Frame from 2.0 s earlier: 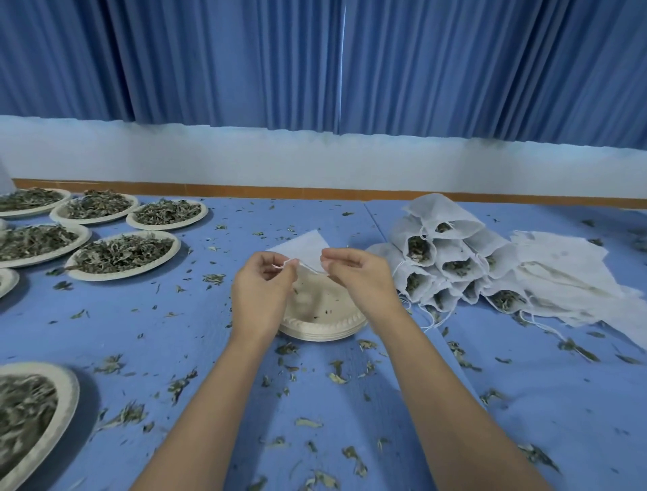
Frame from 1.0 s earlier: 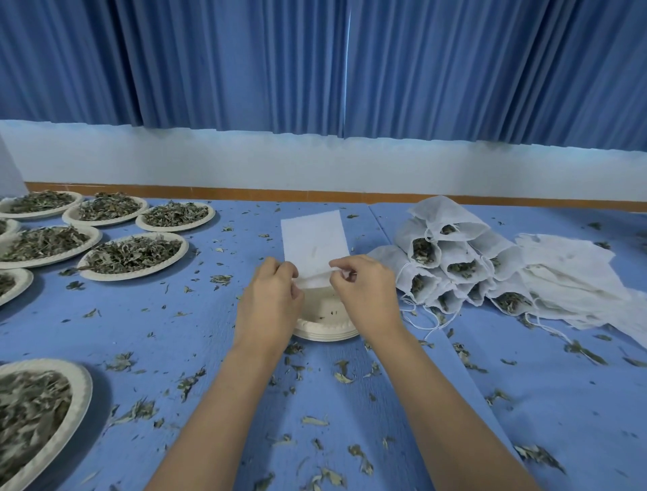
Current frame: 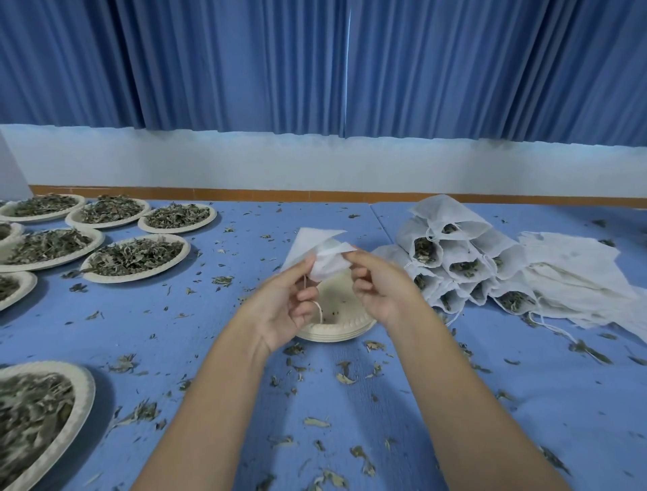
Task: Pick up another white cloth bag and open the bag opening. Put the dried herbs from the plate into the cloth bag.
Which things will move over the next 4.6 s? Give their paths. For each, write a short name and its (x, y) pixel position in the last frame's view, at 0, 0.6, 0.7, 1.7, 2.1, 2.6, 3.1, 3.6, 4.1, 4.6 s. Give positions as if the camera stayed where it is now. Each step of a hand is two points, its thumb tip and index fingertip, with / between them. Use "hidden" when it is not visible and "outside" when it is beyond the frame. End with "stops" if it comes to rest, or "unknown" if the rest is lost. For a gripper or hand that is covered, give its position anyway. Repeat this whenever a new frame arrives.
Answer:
white cloth drawstring bag: (317, 253) (310, 252) (307, 253) (316, 271) (287, 261) (250, 248) (126, 238) (135, 237) (185, 225) (262, 249)
paper plate of dried herbs: (136, 258) (136, 258) (136, 258) (136, 258) (136, 258) (136, 258) (140, 252) (184, 265) (261, 258) (322, 289)
left hand: (320, 258)/(318, 264) (316, 277)/(309, 271) (315, 267)/(304, 270) (276, 268)/(285, 257) (266, 262)/(269, 252) (220, 252)/(222, 238) (105, 257)/(102, 258) (113, 258)/(110, 258) (169, 242)/(189, 242) (242, 268)/(261, 276)
right hand: (342, 256)/(343, 253) (321, 274)/(330, 265) (318, 265)/(320, 268) (358, 247)/(356, 253) (284, 264)/(298, 257) (261, 242)/(263, 230) (176, 256)/(173, 254) (230, 266)/(236, 258) (313, 255)/(314, 258) (380, 274)/(384, 293)

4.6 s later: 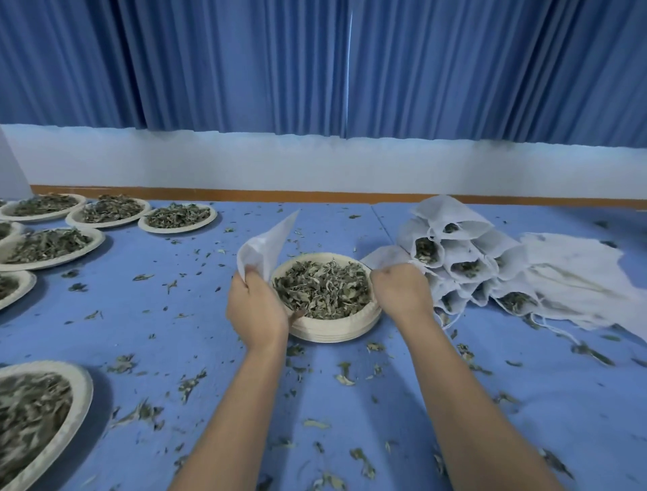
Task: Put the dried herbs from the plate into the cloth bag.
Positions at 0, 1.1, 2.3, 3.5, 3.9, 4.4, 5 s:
white cloth drawstring bag: (263, 249) (288, 240) (298, 247) (291, 230) (319, 239) (315, 238) (328, 236)
left hand: (243, 268)/(261, 276) (263, 252)/(279, 256) (302, 240)/(298, 236) (314, 250)/(320, 236) (338, 273)/(334, 247) (335, 264)/(328, 249) (327, 244)/(329, 232)
right hand: (382, 275)/(385, 294) (337, 279)/(326, 272) (332, 269)/(332, 259) (332, 259)/(337, 241) (327, 262)/(334, 249) (339, 249)/(331, 243) (347, 244)/(340, 244)

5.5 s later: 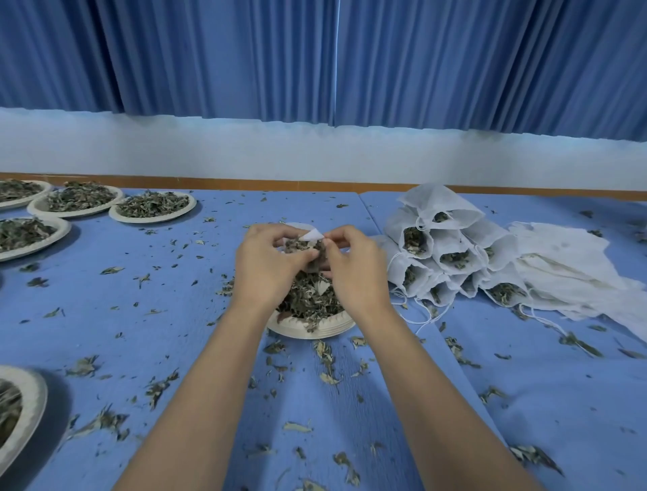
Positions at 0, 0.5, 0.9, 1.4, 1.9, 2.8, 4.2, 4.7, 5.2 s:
white cloth drawstring bag: (305, 233) (306, 227) (309, 242) (305, 244) (282, 229) (296, 232) (283, 234) (284, 239) (302, 237)
left hand: (316, 247)/(309, 231) (309, 244)/(298, 220) (307, 243)/(313, 228) (292, 242)/(290, 237) (257, 216)/(256, 215) (289, 225)/(288, 233) (314, 249)/(301, 247) (302, 253)/(293, 247) (282, 243)/(289, 235)
right hand: (327, 235)/(321, 237) (324, 236)/(320, 239) (331, 237)/(325, 240) (323, 239)/(316, 240) (285, 305)/(302, 270) (310, 251)/(307, 244) (331, 247)/(313, 238) (331, 246)/(325, 237) (324, 244)/(321, 243)

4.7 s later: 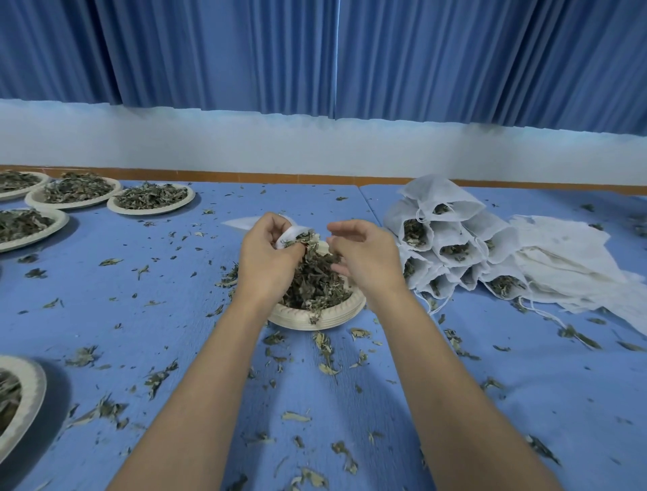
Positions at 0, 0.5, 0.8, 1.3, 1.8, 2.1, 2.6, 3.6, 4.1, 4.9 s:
white cloth drawstring bag: (283, 231) (301, 229) (302, 232) (300, 239) (310, 237) (303, 238) (302, 224) (278, 222) (279, 223) (282, 231)
left hand: (301, 245)/(292, 239) (281, 234)/(289, 227) (294, 234)/(291, 227) (298, 234)/(285, 232) (301, 233)/(298, 226) (294, 238)/(288, 236) (287, 221)/(275, 223) (260, 219)/(254, 218) (282, 229)/(276, 231) (328, 245)/(308, 244)
right hand: (330, 238)/(324, 229) (324, 236)/(321, 235) (326, 233)/(321, 234) (323, 235)/(320, 237) (330, 233)/(325, 234) (323, 233)/(320, 234) (297, 255)/(315, 231) (321, 258)/(325, 244) (324, 247)/(324, 239) (330, 258)/(311, 246)

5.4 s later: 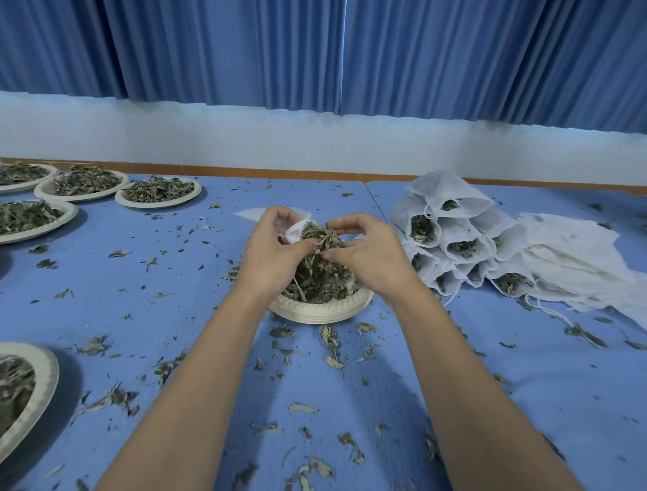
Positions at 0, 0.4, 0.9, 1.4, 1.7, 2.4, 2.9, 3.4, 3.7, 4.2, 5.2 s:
white cloth drawstring bag: (287, 222) (285, 206) (287, 208) (289, 214) (298, 215) (295, 210) (305, 224) (294, 220) (309, 232) (295, 215) (293, 227)
left hand: (317, 236)/(302, 223) (306, 231)/(310, 223) (324, 218)/(311, 221) (318, 234)/(300, 225) (326, 242)/(308, 233) (301, 226)/(291, 221) (322, 242)/(304, 227) (284, 242)/(290, 232) (297, 230)/(304, 225) (282, 244)/(286, 239) (278, 240)/(285, 239)
right hand: (322, 252)/(327, 225) (318, 231)/(323, 229) (317, 228)/(307, 237) (339, 222)/(336, 216) (325, 229)/(323, 228) (316, 233)/(317, 241) (329, 225)/(329, 231) (321, 235)/(318, 243) (330, 227)/(328, 233) (315, 241)/(312, 249) (311, 245)/(310, 250)

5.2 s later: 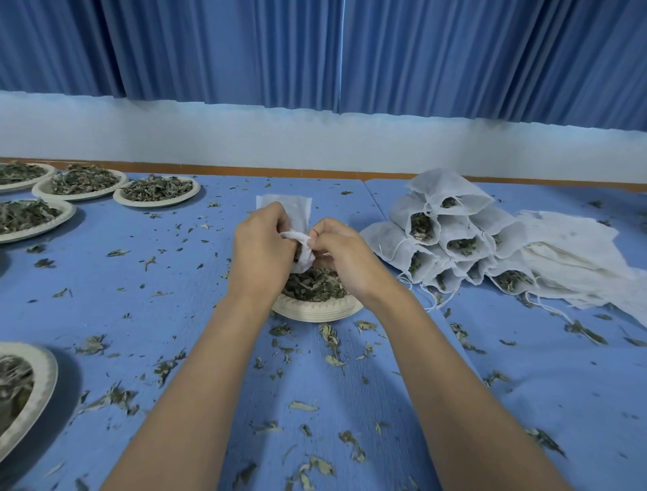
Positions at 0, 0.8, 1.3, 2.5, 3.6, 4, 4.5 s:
white cloth drawstring bag: (292, 225) (279, 214) (248, 207) (277, 214) (282, 212) (293, 214) (288, 218)
left hand: (278, 238)/(284, 237) (267, 193)/(259, 212) (228, 184)/(222, 205) (261, 200)/(257, 205) (266, 204)/(263, 208) (279, 205)/(277, 209) (307, 220)/(310, 230)
right hand: (310, 243)/(309, 248) (258, 255)/(262, 250) (293, 253)/(295, 243) (299, 256)/(317, 251) (297, 279)/(310, 270) (321, 263)/(317, 266) (320, 234)/(324, 234)

